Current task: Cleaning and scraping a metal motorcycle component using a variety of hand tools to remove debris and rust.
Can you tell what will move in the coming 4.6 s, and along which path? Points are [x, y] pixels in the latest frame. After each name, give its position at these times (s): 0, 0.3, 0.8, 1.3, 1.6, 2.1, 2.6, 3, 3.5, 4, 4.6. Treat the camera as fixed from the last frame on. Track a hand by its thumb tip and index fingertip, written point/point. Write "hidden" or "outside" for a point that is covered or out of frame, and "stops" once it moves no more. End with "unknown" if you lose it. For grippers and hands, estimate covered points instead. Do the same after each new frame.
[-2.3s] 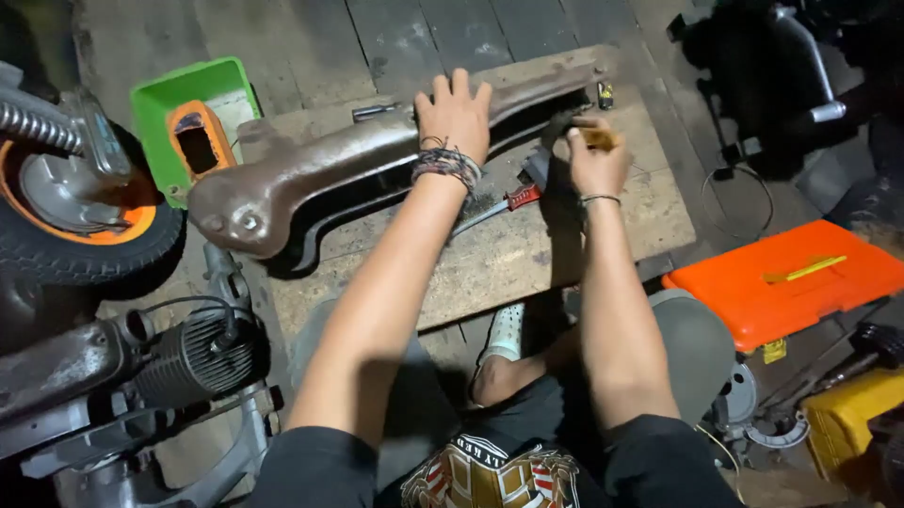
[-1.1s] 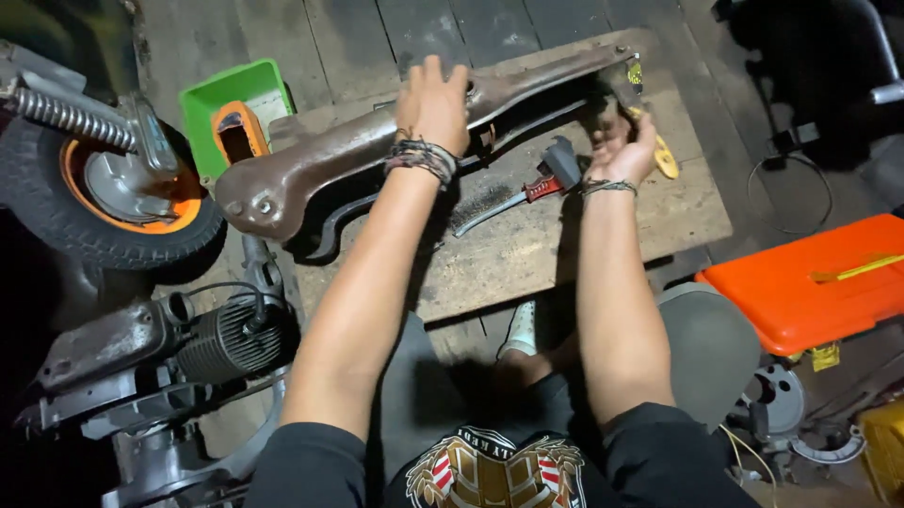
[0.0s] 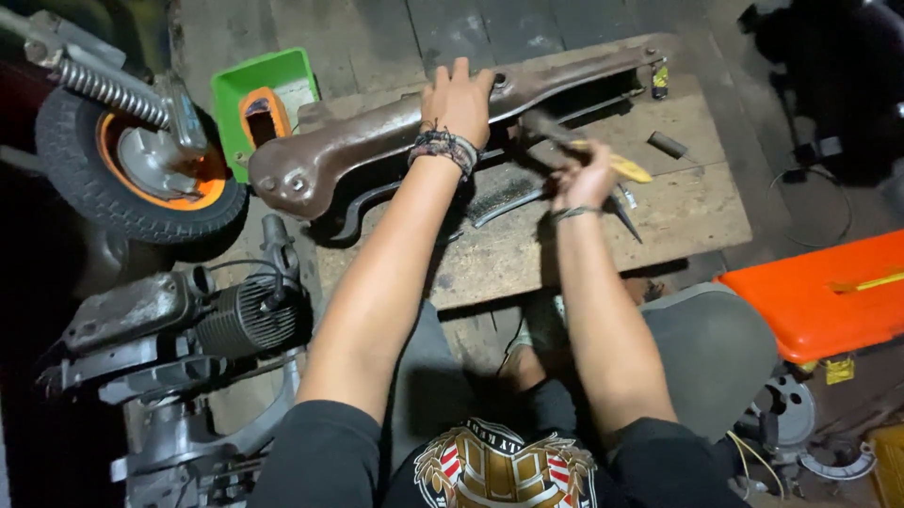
yellow-handled paintbrush: [586, 147] [580, 143] [554, 156] [529, 178] [515, 177] [500, 179] [519, 184] [533, 176] [487, 164] [433, 173] [468, 183]
left hand: [466, 113]/[487, 80] [443, 106]/[442, 77] [441, 117]/[418, 94] [441, 116]/[424, 89] [442, 114]/[423, 85] [446, 116]/[424, 82] [446, 115]/[426, 82] [424, 114]/[418, 88] [363, 128]/[359, 100] [323, 144]/[306, 125] [333, 154]/[325, 109]
right hand: [594, 142]/[589, 146] [573, 135]/[563, 130] [552, 146]/[543, 139] [521, 180]/[526, 185] [505, 177]/[504, 172] [495, 185]/[497, 171] [526, 209]/[505, 166] [523, 169]/[530, 170] [476, 153]/[470, 136] [408, 171]/[405, 160] [460, 175]/[454, 158]

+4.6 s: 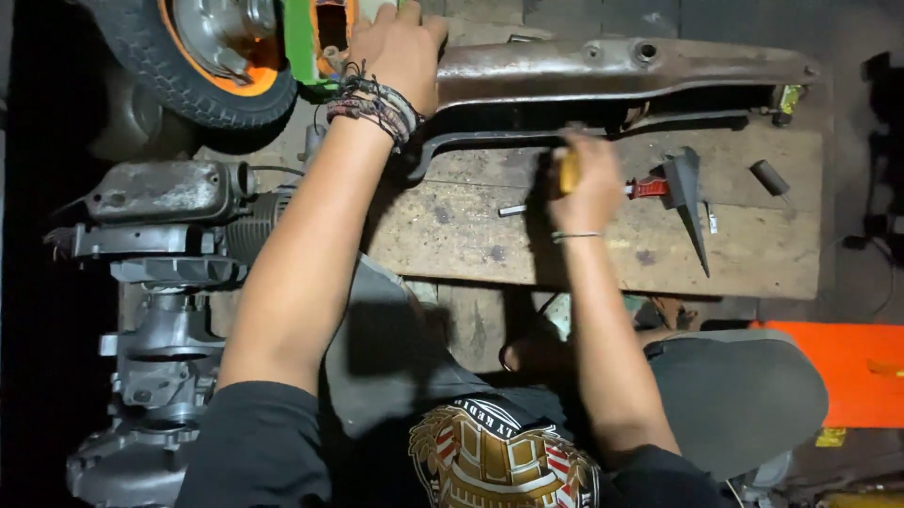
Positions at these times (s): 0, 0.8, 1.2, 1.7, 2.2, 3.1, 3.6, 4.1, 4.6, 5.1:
long rusty brown metal motorcycle part: [572, 79] [573, 81] [572, 83] [572, 82] [568, 83] [563, 84] [545, 83] [549, 80] [561, 83] [566, 83]
yellow-handled paintbrush: [569, 164] [560, 158] [469, 171] [468, 155] [456, 187] [456, 143] [481, 111] [471, 113] [486, 153] [430, 195]
left hand: [434, 86]/[443, 32] [412, 72]/[400, 53] [411, 90]/[403, 53] [411, 88]/[413, 59] [413, 88]/[403, 58] [395, 94]/[387, 48] [386, 89]/[387, 53] [393, 85]/[391, 55] [399, 90]/[395, 52] [398, 81]/[392, 70]
right hand: [564, 153]/[564, 132] [547, 142]/[546, 127] [464, 165]/[456, 135] [446, 147]/[440, 133] [439, 188]/[432, 177] [423, 141]/[428, 128] [453, 111]/[455, 109] [453, 116]/[451, 123] [472, 146]/[467, 132] [414, 198]/[410, 186]

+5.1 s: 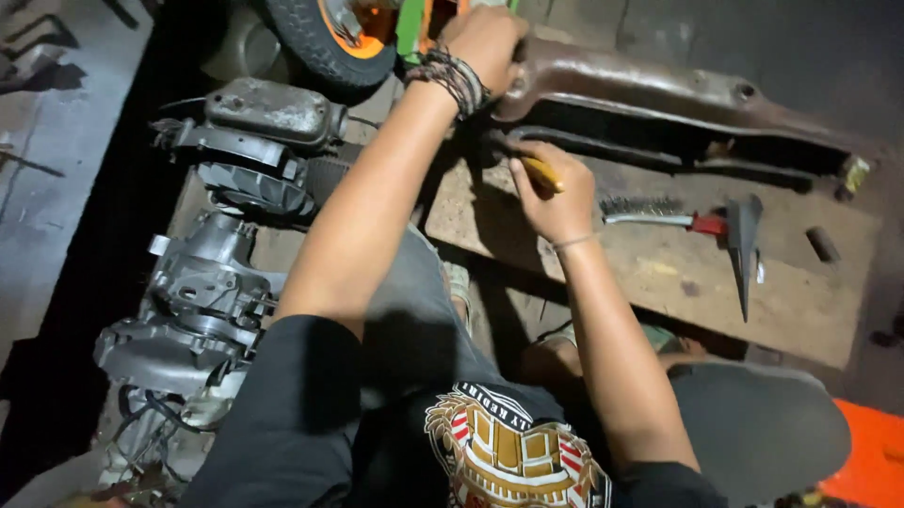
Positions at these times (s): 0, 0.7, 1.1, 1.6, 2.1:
yellow-handled paintbrush: [528, 161] [652, 176] [706, 175] [710, 180] [583, 175]
left hand: [518, 61]/[516, 49] [515, 62]/[522, 35] [516, 65]/[524, 42] [519, 65]/[520, 43] [513, 69]/[524, 18]
right hand: [514, 160]/[511, 149] [645, 169]/[652, 159] [701, 166]/[700, 159] [704, 170]/[707, 162] [574, 170]/[574, 164]

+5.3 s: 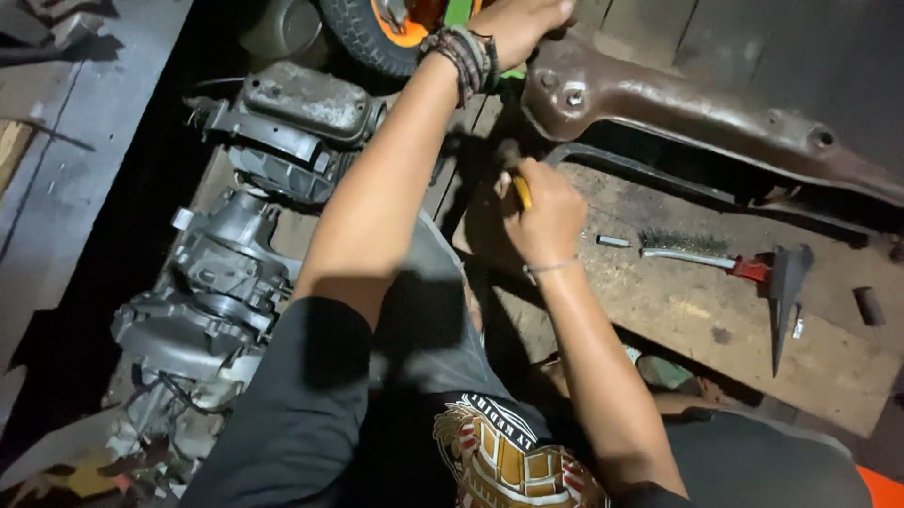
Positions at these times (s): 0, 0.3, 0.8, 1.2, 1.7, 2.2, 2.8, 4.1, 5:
long rusty brown metal motorcycle part: [720, 130] [720, 139] [715, 137] [711, 141] [721, 148] [731, 147] [738, 149] [726, 159] [738, 158]
yellow-handled paintbrush: [518, 181] [520, 196] [506, 198] [553, 209] [560, 184] outside [696, 9] [777, 315] [829, 315]
wire brush with red handle: [703, 257] [703, 257] [703, 257] [703, 257] [703, 257] [703, 257] [703, 257] [703, 257] [748, 300]
left hand: [564, 6]/[553, 26] [547, 44]/[567, 37] [537, 49]/[565, 41] [532, 52]/[538, 37] [530, 59]/[567, 40] [519, 35]/outside [534, 19]/outside [581, 118]/[605, 34] [625, 131]/[631, 81]
right hand: [514, 177]/[516, 176] [518, 196]/[515, 180] [507, 206]/[506, 183] [535, 193]/[536, 193] [543, 163]/[540, 156] outside/[643, 12] outside [764, 302]/[782, 311] [751, 278]/[751, 269]

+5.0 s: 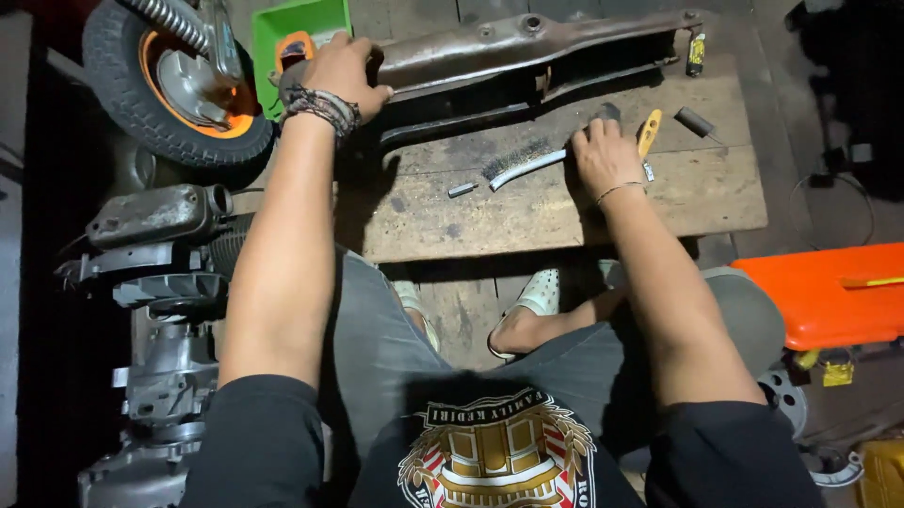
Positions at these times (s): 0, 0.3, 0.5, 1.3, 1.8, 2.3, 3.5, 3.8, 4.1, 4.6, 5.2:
long rusty brown metal motorcycle part: [487, 62] [489, 66] [485, 70] [484, 67] [469, 65] [456, 59] [482, 55] stops
wire brush with red handle: [544, 159] [537, 167] [521, 160] [336, 95] [255, 167] [173, 174] [253, 151] [268, 159] [268, 149] [276, 164] [282, 142]
left hand: [390, 91]/[371, 53] [392, 89]/[373, 51] [362, 68]/[335, 39] [277, 88]/[308, 86] [280, 174]/[294, 178] [343, 181]/[356, 188] [341, 161]/[354, 168] [343, 167]/[350, 172] [347, 166]/[354, 172] [343, 171]/[346, 178] [356, 140]/[372, 158]
right hand: [589, 147]/[587, 141] [581, 151]/[571, 143] [552, 149]/[548, 138] [341, 87]/[342, 79] [347, 76]/[352, 56] [376, 56]/[400, 32] [381, 60]/[413, 43] [381, 61]/[417, 50] [377, 54]/[416, 50] stops

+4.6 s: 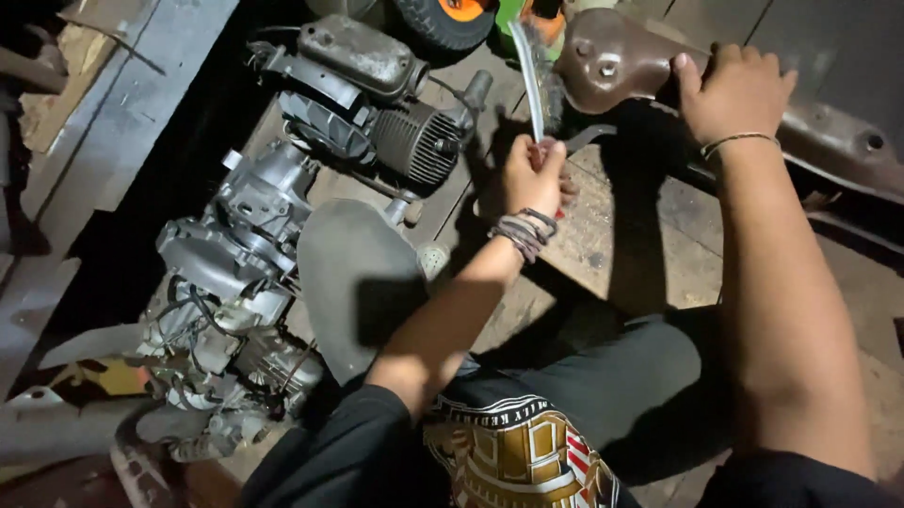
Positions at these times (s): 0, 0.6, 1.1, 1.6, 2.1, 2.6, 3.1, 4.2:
wire brush with red handle: [537, 113] [572, 106] [560, 96] [548, 118] [546, 96] [550, 103] [551, 131] [555, 108]
left hand: [557, 141]/[552, 147] [594, 122]/[593, 150] [589, 125]/[586, 142] [572, 142]/[572, 164] [579, 123]/[580, 142] [579, 123]/[578, 144] [575, 149]/[574, 166] [590, 120]/[587, 141]

